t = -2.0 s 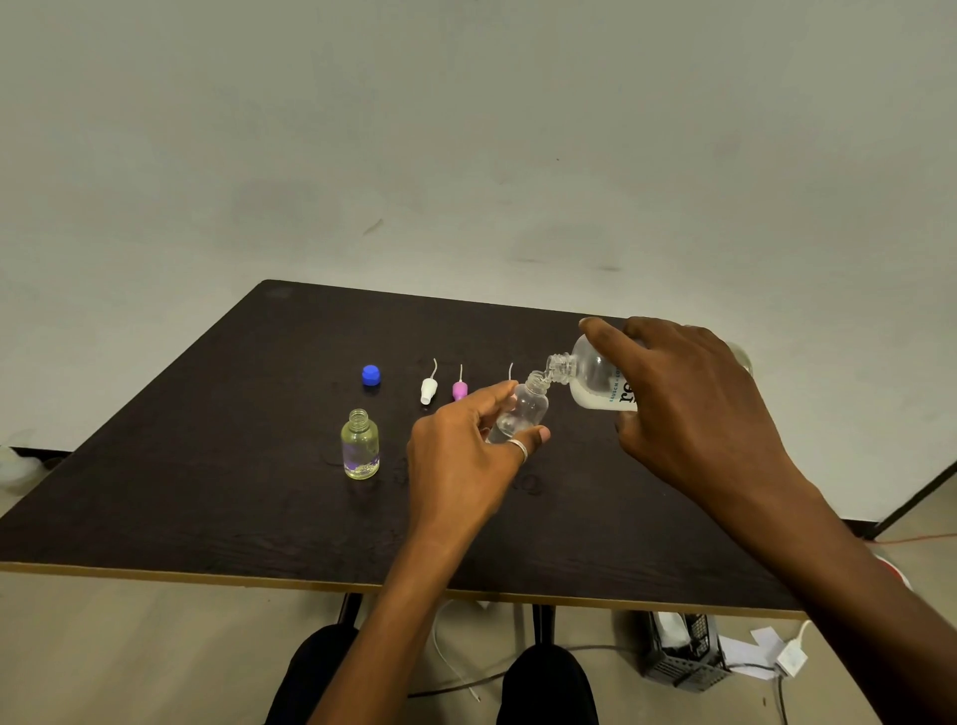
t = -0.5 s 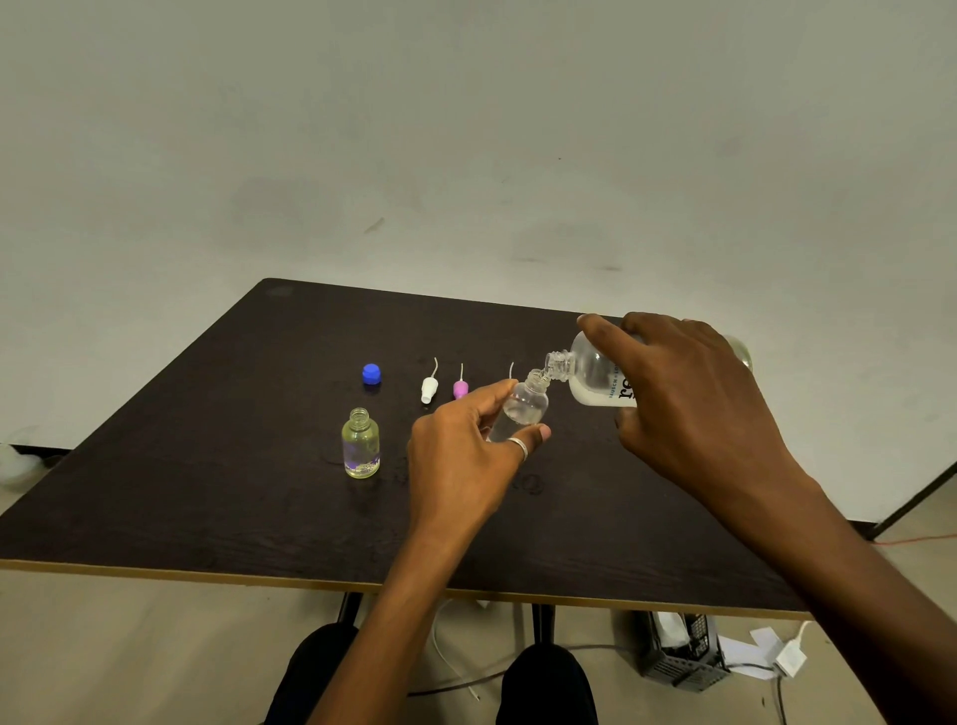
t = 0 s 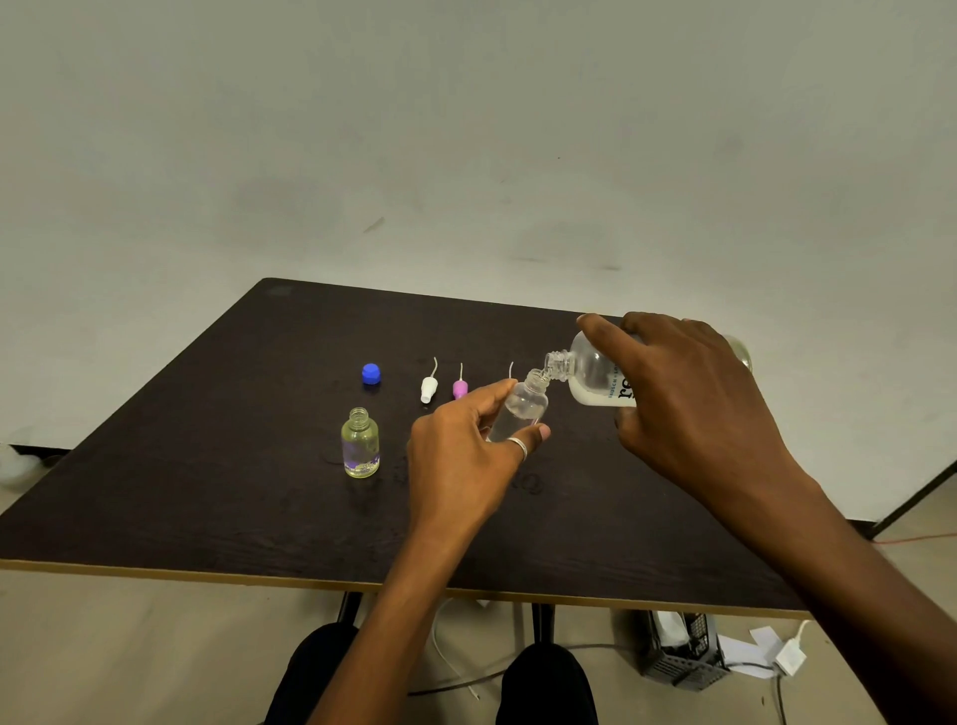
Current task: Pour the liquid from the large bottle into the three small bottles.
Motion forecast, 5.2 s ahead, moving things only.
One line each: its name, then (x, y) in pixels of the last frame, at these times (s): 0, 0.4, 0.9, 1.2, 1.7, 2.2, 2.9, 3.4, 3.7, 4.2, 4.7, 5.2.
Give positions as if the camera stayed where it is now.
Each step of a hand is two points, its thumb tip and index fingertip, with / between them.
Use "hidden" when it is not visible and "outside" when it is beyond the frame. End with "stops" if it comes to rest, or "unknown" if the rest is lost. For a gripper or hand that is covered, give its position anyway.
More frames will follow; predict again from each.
large clear labelled bottle: (613, 374) (612, 373) (612, 374) (614, 374) (612, 371) (612, 375) (632, 402) (650, 422) (648, 434) (642, 439) (646, 444) (637, 442)
small clear bottle: (520, 410) (519, 409) (520, 410) (522, 409) (521, 409) (523, 406) (525, 415) (535, 444) (538, 450) (539, 452) (537, 453) (534, 459)
left hand: (547, 426)/(522, 377) (547, 426)/(524, 377) (547, 427)/(524, 377) (550, 428)/(528, 380) (549, 428)/(529, 381) (552, 427)/(538, 383) (550, 429)/(531, 391) (558, 456)/(536, 422) (558, 464)/(536, 432) (560, 468)/(538, 434) (559, 469)/(538, 435) (559, 477)/(513, 428)
right hand: (635, 408)/(592, 321) (632, 408)/(591, 321) (630, 407)/(590, 321) (636, 404)/(591, 321) (635, 401)/(590, 317) (627, 410)/(592, 325) (596, 421)/(631, 348) (614, 426)/(667, 373) (613, 435)/(669, 391) (606, 443)/(663, 399) (610, 451)/(675, 403) (630, 442)/(703, 380)

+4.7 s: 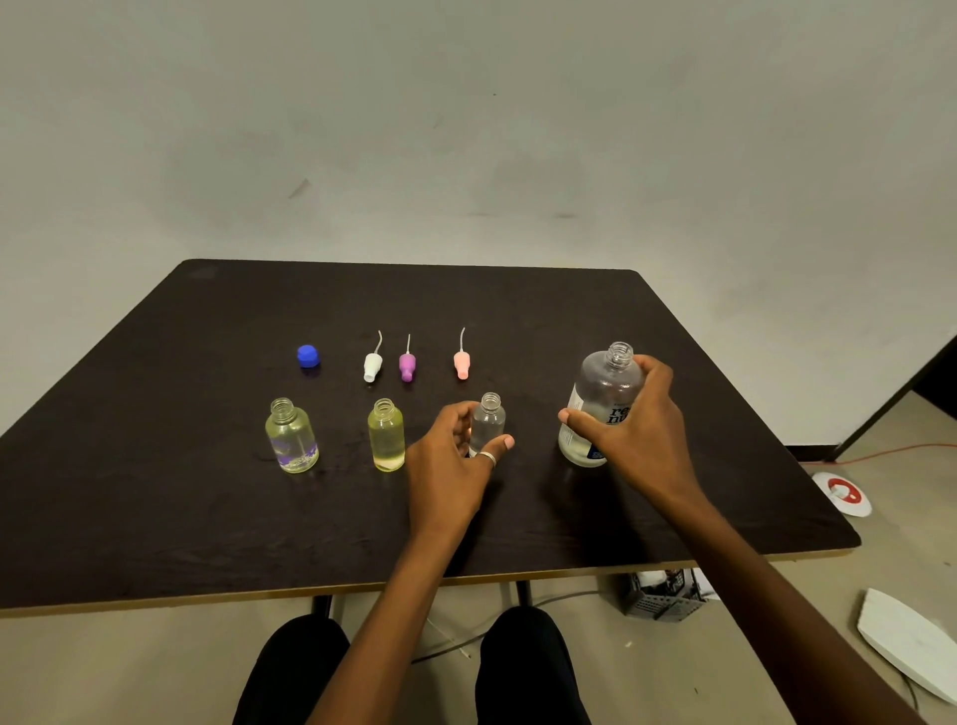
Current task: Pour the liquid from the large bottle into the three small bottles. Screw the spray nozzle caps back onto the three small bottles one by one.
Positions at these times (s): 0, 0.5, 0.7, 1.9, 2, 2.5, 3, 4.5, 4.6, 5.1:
large clear labelled bottle: (600, 405) (579, 398) stops
white spray nozzle cap: (372, 366) (372, 366) (372, 366) (368, 371) (368, 373) (317, 320) (273, 327) (271, 398) (270, 400) (269, 392)
left hand: (511, 441)/(485, 407) (511, 450)/(461, 402) (504, 466)/(453, 418) (281, 474)/(248, 453) (279, 472)/(246, 451) (287, 444)/(233, 409) (311, 435)/(270, 397) (309, 438)/(278, 404) stops
right hand: (562, 416)/(629, 357) (577, 408)/(655, 331) (624, 349)/(684, 299) (388, 366)/(357, 364) (384, 366)/(358, 364) (320, 335)/(313, 321) (283, 343)/(263, 330) (256, 416)/(265, 390) (270, 413)/(254, 401) (244, 413)/(288, 395)

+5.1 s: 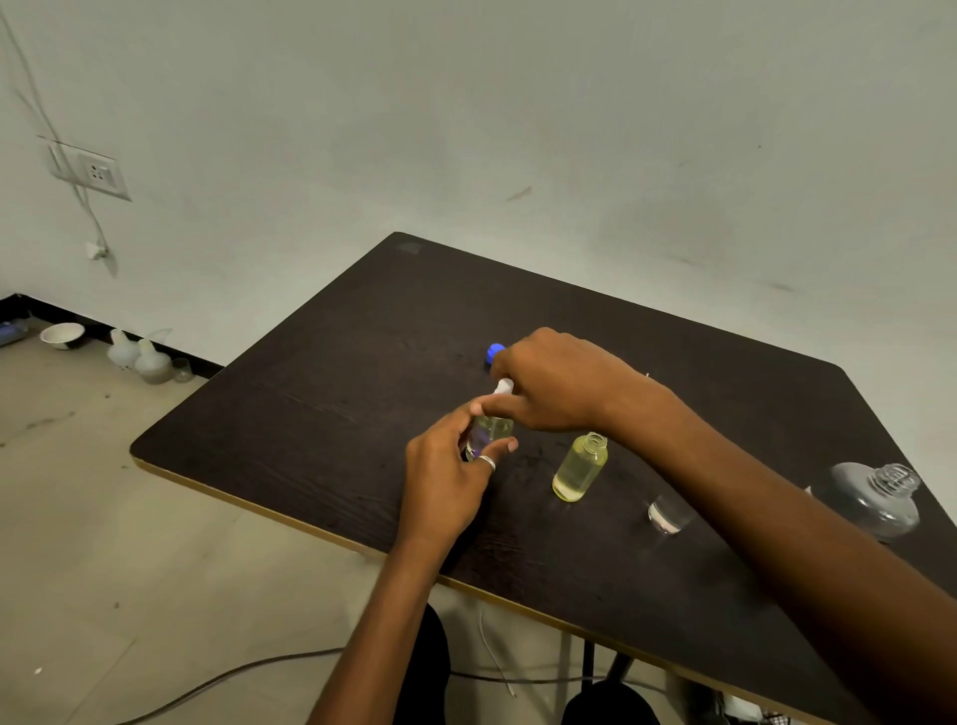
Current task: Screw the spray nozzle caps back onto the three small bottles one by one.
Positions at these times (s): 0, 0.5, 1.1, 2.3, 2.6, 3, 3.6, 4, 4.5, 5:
purple spray nozzle cap: (592, 397) (592, 397) (592, 397) (592, 397) (592, 397) (592, 397) (586, 395) (625, 369) (682, 357) (618, 413)
left hand: (513, 443)/(496, 404) (512, 443)/(497, 402) (513, 443)/(493, 395) (529, 447)/(471, 380) (558, 467)/(524, 418) (626, 495)/(569, 414) (604, 480)/(587, 437) stops
right hand: (476, 402)/(514, 397) (482, 395)/(514, 392) (498, 407)/(486, 396) (556, 330)/(583, 351) (666, 319)/(667, 338) (637, 372)/(631, 370) (579, 403)/(582, 392) (623, 369)/(618, 346) (673, 376)/(649, 362) (615, 428)/(594, 410)

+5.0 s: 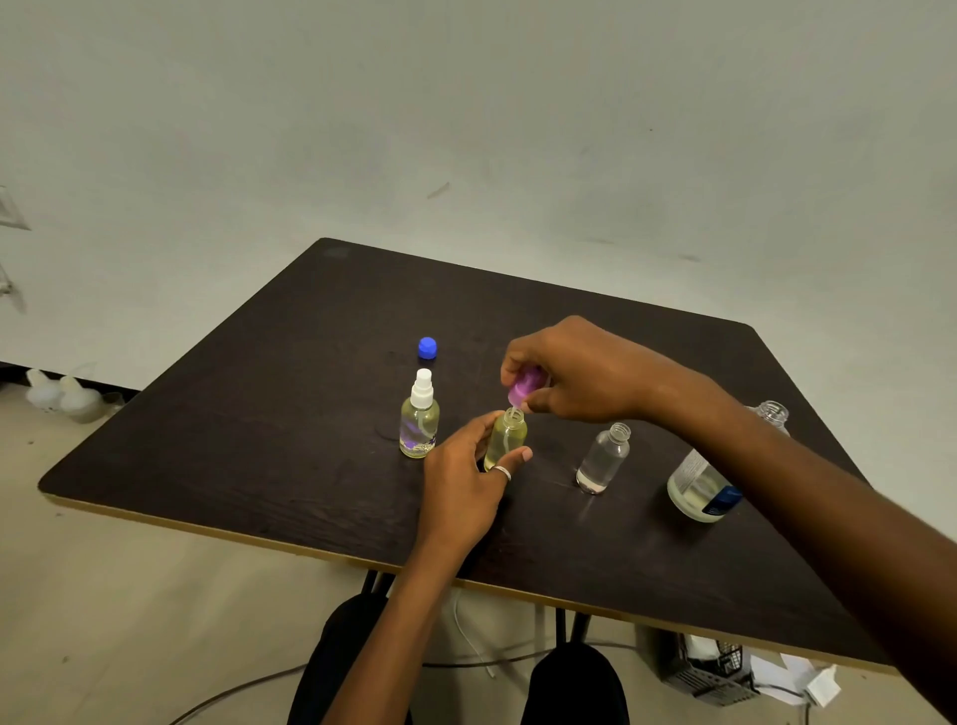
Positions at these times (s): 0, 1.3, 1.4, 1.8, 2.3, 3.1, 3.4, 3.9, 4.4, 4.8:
purple spray nozzle cap: (525, 386) (519, 399) (519, 398) (520, 407) stops
left hand: (528, 452)/(514, 414) (531, 448)/(514, 411) (530, 449)/(514, 411) (532, 449)/(518, 418) (531, 448)/(515, 409) (530, 449)/(514, 412) (519, 457)/(513, 417) (525, 456)/(518, 415) (565, 500)/(534, 448) (643, 485)/(601, 420)
right hand: (524, 401)/(504, 386) (507, 413)/(511, 404) (501, 413)/(520, 407) (519, 419)/(495, 407) (503, 416)/(518, 410) (509, 416)/(512, 411) (510, 410)/(521, 404) (496, 414)/(513, 393) (605, 312)/(610, 325) (598, 359)/(603, 360)

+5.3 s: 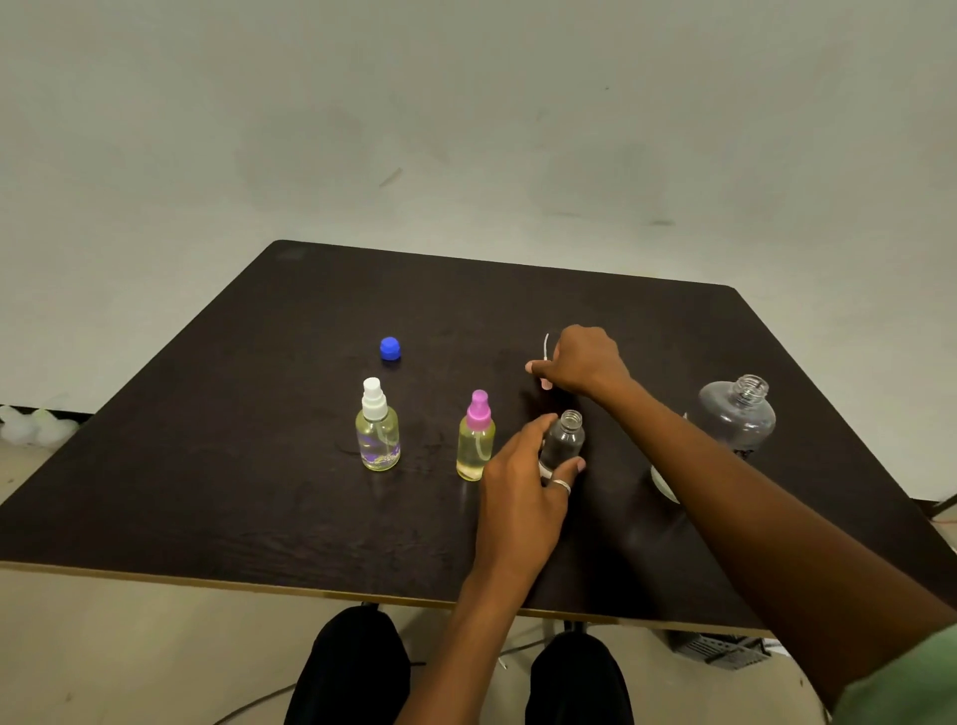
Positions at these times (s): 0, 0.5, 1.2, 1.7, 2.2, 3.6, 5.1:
light pink spray nozzle cap: (544, 377) (560, 327) (609, 326) (572, 400) (569, 405) stops
right hand: (530, 363)/(558, 377) (559, 334)/(562, 333) (601, 351)/(586, 326) (572, 414)/(552, 398) (547, 415)/(568, 406) (565, 416)/(553, 412) (562, 414)/(556, 401)

